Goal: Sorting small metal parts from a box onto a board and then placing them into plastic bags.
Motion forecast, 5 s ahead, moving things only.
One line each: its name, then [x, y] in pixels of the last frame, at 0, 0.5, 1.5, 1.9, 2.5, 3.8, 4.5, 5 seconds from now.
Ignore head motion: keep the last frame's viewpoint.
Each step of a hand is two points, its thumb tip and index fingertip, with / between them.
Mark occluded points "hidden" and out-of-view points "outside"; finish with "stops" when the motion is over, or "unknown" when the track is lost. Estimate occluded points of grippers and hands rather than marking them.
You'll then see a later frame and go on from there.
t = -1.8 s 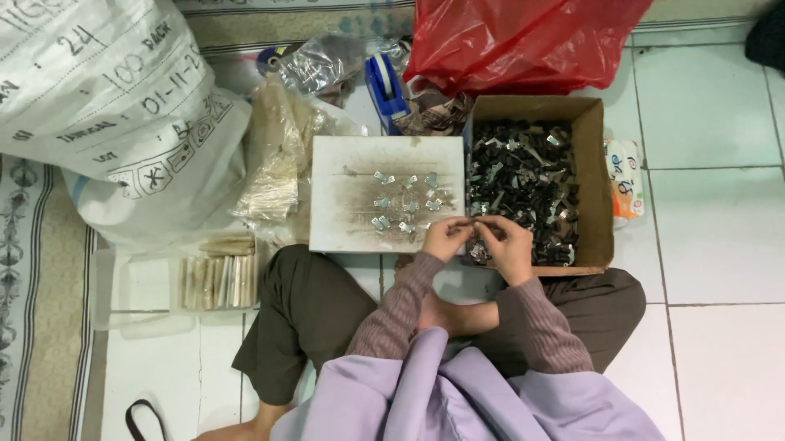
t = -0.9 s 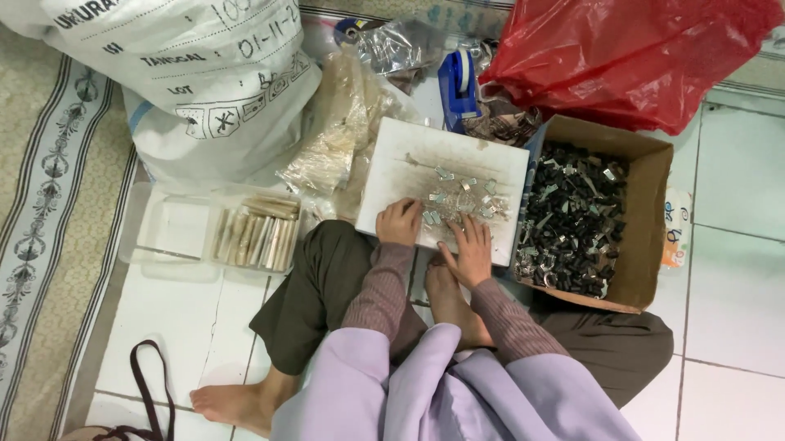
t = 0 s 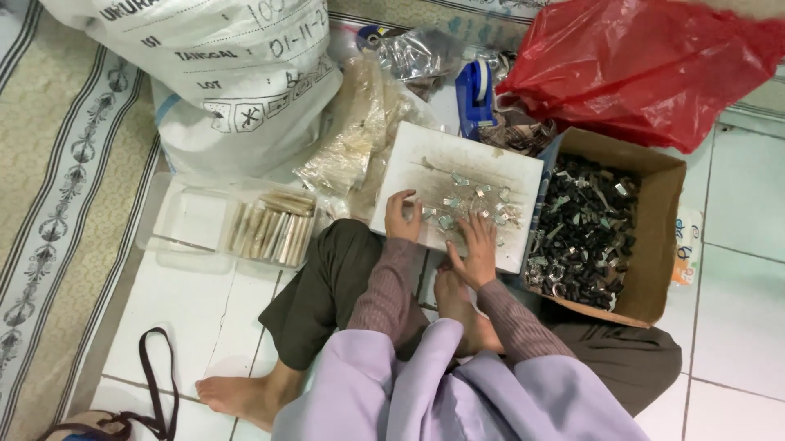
clear plastic bag: hidden hidden [368, 170] [398, 194] [460, 197] [430, 201] [331, 199] [393, 203]
left hand: [419, 200]/[415, 192] [346, 177]/[326, 173] [354, 177]/[339, 169] [355, 182]/[327, 167] [389, 192]/[365, 168] [441, 259]/[430, 247] [338, 201]/[333, 201] [398, 207]/[398, 204]
right hand: [446, 241]/[458, 217] [349, 187]/[346, 172] [386, 156]/[387, 152] [415, 167]/[412, 167] [531, 178]/[524, 184] [440, 257]/[438, 253] [443, 225]/[437, 211] [425, 221]/[424, 221]

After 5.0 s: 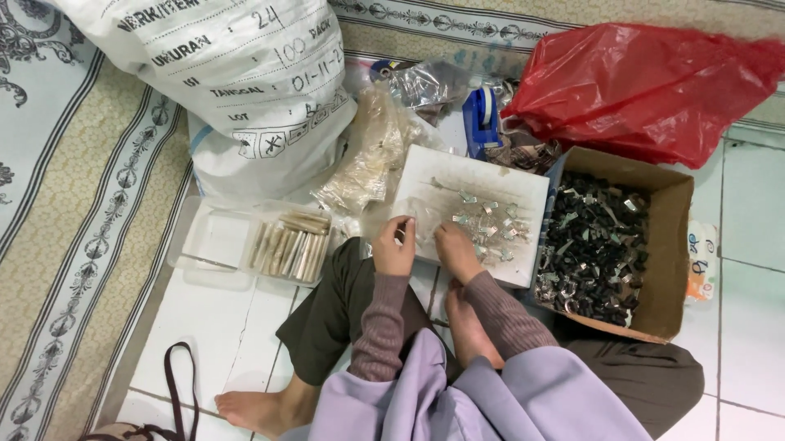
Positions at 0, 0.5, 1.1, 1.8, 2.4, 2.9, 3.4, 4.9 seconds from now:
clear plastic bag: [406, 218] [416, 221] [423, 216] [431, 208] [444, 229] [441, 233] [439, 218] [441, 218]
small silver metal clip: [440, 228] [458, 206] hidden hidden hidden hidden hidden hidden
left hand: [411, 222]/[410, 220] [413, 221]/[414, 220] [411, 218]/[416, 216] [424, 208]/[424, 204] [437, 228]/[437, 224] [450, 223]/[448, 220] [426, 218]/[422, 214] [432, 216]/[432, 211]
right hand: [437, 237]/[437, 237] [456, 210]/[461, 198] [453, 199]/[451, 195] [453, 249]/[448, 241] [477, 230]/[475, 221] [465, 223]/[466, 199] [478, 204]/[468, 188] [465, 214]/[467, 202]

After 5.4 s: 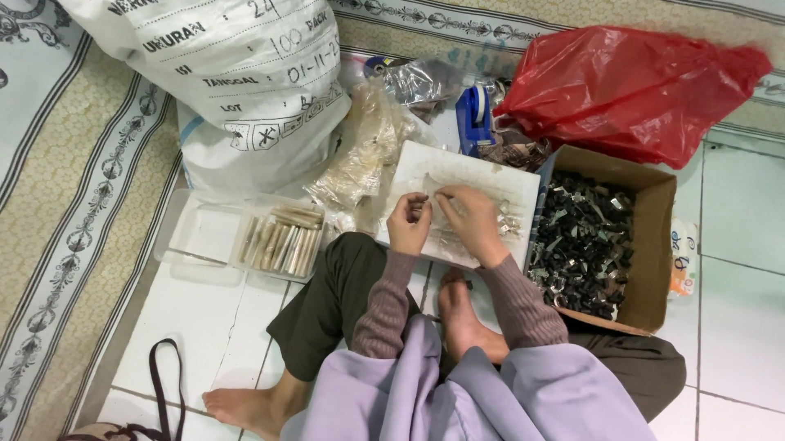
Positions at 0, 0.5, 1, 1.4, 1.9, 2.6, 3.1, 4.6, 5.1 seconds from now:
clear plastic bag: [429, 213] [395, 199] [413, 211] [423, 214] [431, 213] [432, 204] [452, 197] [458, 208] [455, 202]
left hand: [426, 205]/[426, 200] [381, 193]/[379, 189] [409, 203]/[409, 200] [417, 208]/[416, 204] [419, 210]/[419, 206] [409, 196]/[408, 192] [450, 193]/[450, 188] [452, 201]/[451, 197] [433, 190]/[433, 187]
right hand: [439, 195]/[438, 192] [456, 217]/[457, 212] [452, 201]/[459, 191] [444, 194]/[455, 194] [460, 194]/[465, 183] [479, 184]/[474, 177] [480, 211]/[479, 210] [488, 196]/[485, 186] [494, 185]/[492, 177]

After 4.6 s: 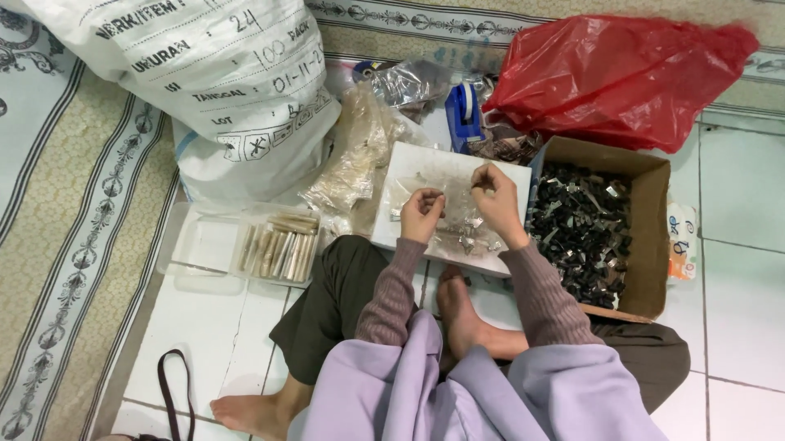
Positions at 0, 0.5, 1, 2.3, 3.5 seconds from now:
clear plastic bag: [449, 206] [444, 200] [435, 188] [431, 187] [470, 205]
left hand: [442, 199]/[441, 195] [422, 189]/[422, 186] [431, 183]/[429, 178] [413, 178]/[413, 174] [454, 194]/[453, 189]
right hand: [477, 192]/[473, 182] [481, 181]/[477, 173] [470, 227]/[469, 225] [490, 230]/[486, 201] [498, 202]/[498, 199]

